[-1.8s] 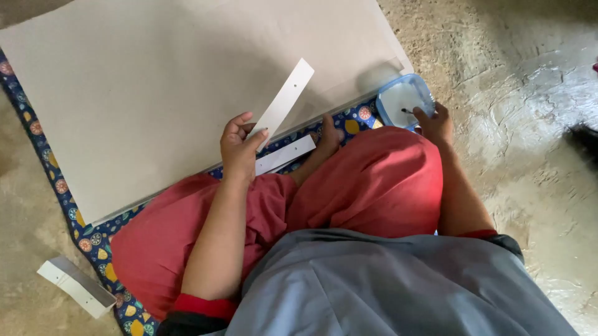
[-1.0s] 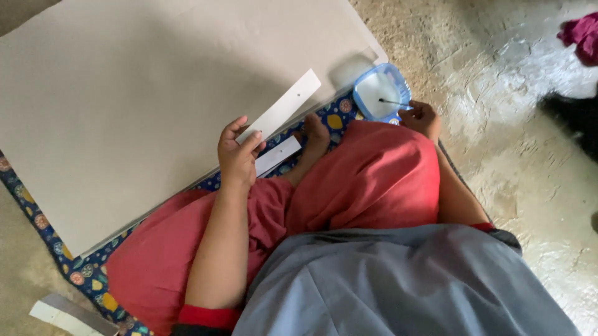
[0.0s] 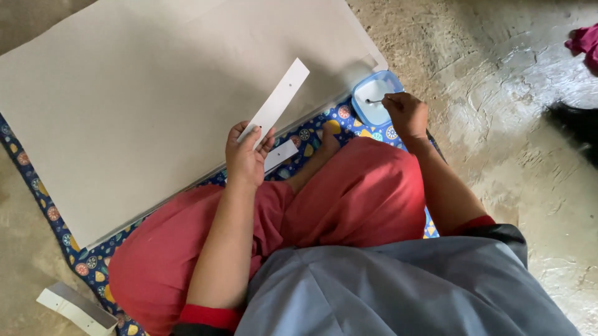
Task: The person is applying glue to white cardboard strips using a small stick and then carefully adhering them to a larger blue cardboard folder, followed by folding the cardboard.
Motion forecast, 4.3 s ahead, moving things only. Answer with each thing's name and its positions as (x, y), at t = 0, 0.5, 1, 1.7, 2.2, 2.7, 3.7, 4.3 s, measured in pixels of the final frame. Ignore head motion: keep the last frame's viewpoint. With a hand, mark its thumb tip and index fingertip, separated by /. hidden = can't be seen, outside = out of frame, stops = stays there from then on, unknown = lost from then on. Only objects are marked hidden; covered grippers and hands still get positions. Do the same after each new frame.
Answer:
white cardboard strip with two holes: (276, 104) (277, 106) (276, 104) (251, 109) (252, 114) (246, 115) (242, 122) (246, 116)
small glue applicator stick: (379, 101) (374, 94) (378, 83) (289, 99) (297, 88) (266, 123) (253, 133) (281, 110)
left hand: (257, 126)/(248, 124) (259, 126)/(250, 122) (255, 127)/(253, 113) (220, 140)/(223, 113) (220, 145)/(225, 115) (221, 148)/(226, 117) (230, 174)/(232, 112) (227, 170)/(230, 110)
right hand: (383, 102)/(387, 98) (393, 89)/(393, 91) (401, 77)/(398, 80) (317, 89)/(319, 80) (327, 81)/(327, 82) (287, 130)/(282, 136) (269, 153)/(261, 154) (306, 96)/(306, 95)

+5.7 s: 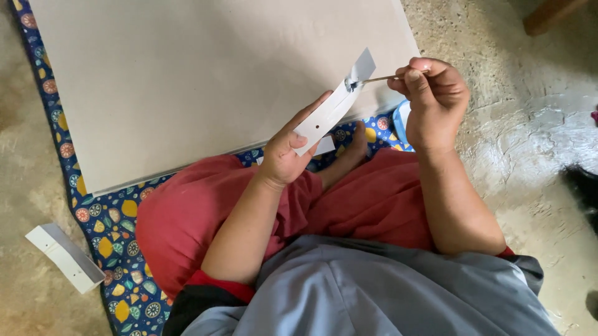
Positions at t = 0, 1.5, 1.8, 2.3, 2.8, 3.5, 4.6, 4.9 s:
white cardboard strip with two holes: (335, 104) (339, 104) (336, 99) (334, 102) (356, 109) (338, 94) (334, 92) (334, 91)
small glue applicator stick: (383, 78) (447, 72) (446, 113) (440, 127) (435, 128) (424, 131) stops
left hand: (300, 146)/(328, 96) (299, 142)/(327, 101) (299, 136)/(322, 99) (298, 133)/(317, 104) (328, 130)/(340, 128) (306, 122)/(298, 94) (305, 115)/(297, 94) (306, 115)/(299, 94)
right hand: (413, 72)/(414, 66) (484, 69)/(492, 60) (465, 115)/(474, 112) (462, 126)/(466, 122) (411, 85)/(410, 78) (393, 75)/(397, 65) (399, 104)/(388, 90) (385, 92)/(386, 87)

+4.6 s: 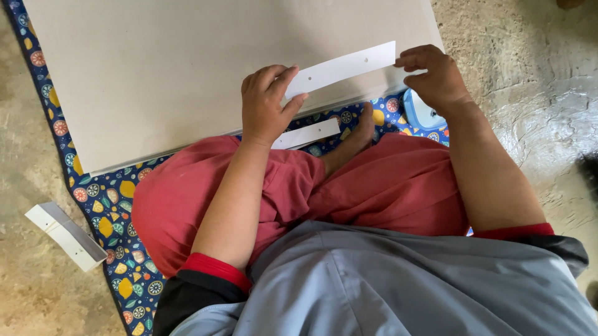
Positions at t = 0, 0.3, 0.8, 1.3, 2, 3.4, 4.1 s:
white cardboard strip with two holes: (338, 68) (339, 67) (339, 73) (343, 68) (321, 77) (328, 95) (327, 97)
left hand: (306, 93)/(297, 69) (307, 94)/(300, 70) (309, 99)/(304, 75) (315, 90)/(309, 62) (291, 101)/(285, 80) (294, 116)/(294, 100) (293, 116)/(293, 104)
right hand: (410, 84)/(399, 67) (396, 70)/(397, 64) (390, 67)/(392, 63) (390, 61)/(392, 54) (365, 69)/(366, 59) (370, 90)/(371, 78) (368, 91)/(370, 83)

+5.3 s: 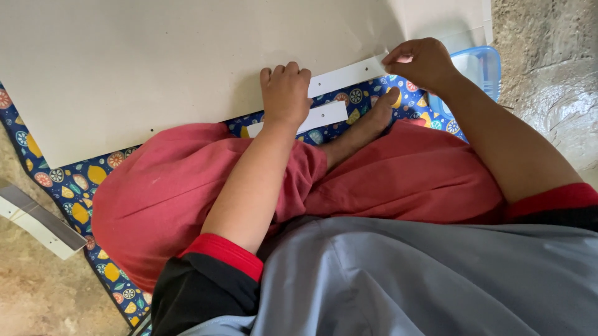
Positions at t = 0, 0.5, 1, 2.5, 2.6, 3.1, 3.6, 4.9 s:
white cardboard strip with two holes: (342, 77) (342, 75) (342, 75) (334, 29) (333, 29) (347, 69) (351, 82) (346, 67)
left hand: (303, 97)/(302, 84) (307, 94)/(302, 82) (306, 97)/(304, 79) (342, 65)/(313, 15) (327, 64)/(316, 23) (327, 90)/(335, 59) (341, 99)/(349, 68) (311, 90)/(324, 57)
right hand: (390, 71)/(390, 66) (390, 67)/(390, 64) (389, 68)/(390, 63) (360, 14)/(363, 15) (361, 18)/(367, 20) (388, 81)/(378, 26) (391, 88)/(382, 63) (383, 72)/(372, 49)

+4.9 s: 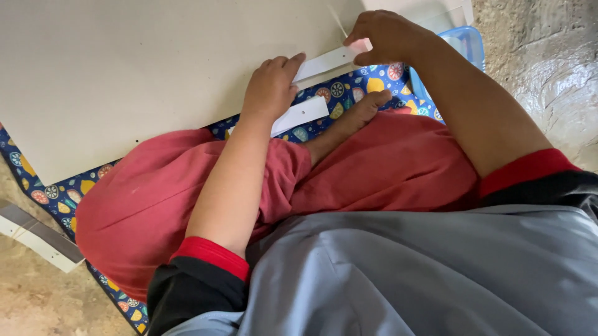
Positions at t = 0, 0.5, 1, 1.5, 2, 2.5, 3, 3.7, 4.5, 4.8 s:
white cardboard strip with two holes: (324, 63) (325, 62) (325, 61) (317, 45) (317, 44) (321, 28) (322, 18) (324, 57) stops
large beige cardboard sheet: (219, 37) (220, 35) (218, 33) (220, 32) (216, 25) (207, 12) (203, 16) (212, 26) stops
left hand: (291, 88)/(301, 54) (290, 95)/(303, 57) (290, 88)/(303, 58) (283, 86)/(290, 46) (272, 89)/(292, 51) (279, 83)/(288, 34) (278, 78)/(279, 72) (277, 86)/(273, 64) (277, 84)/(287, 70) (276, 84)/(287, 69)
right hand: (363, 64)/(350, 43) (360, 64)/(349, 43) (360, 65)/(350, 44) (361, 62)/(356, 43) (356, 62)/(352, 41) (361, 48)/(358, 23) (363, 45)/(359, 18) (365, 59)/(356, 37) stops

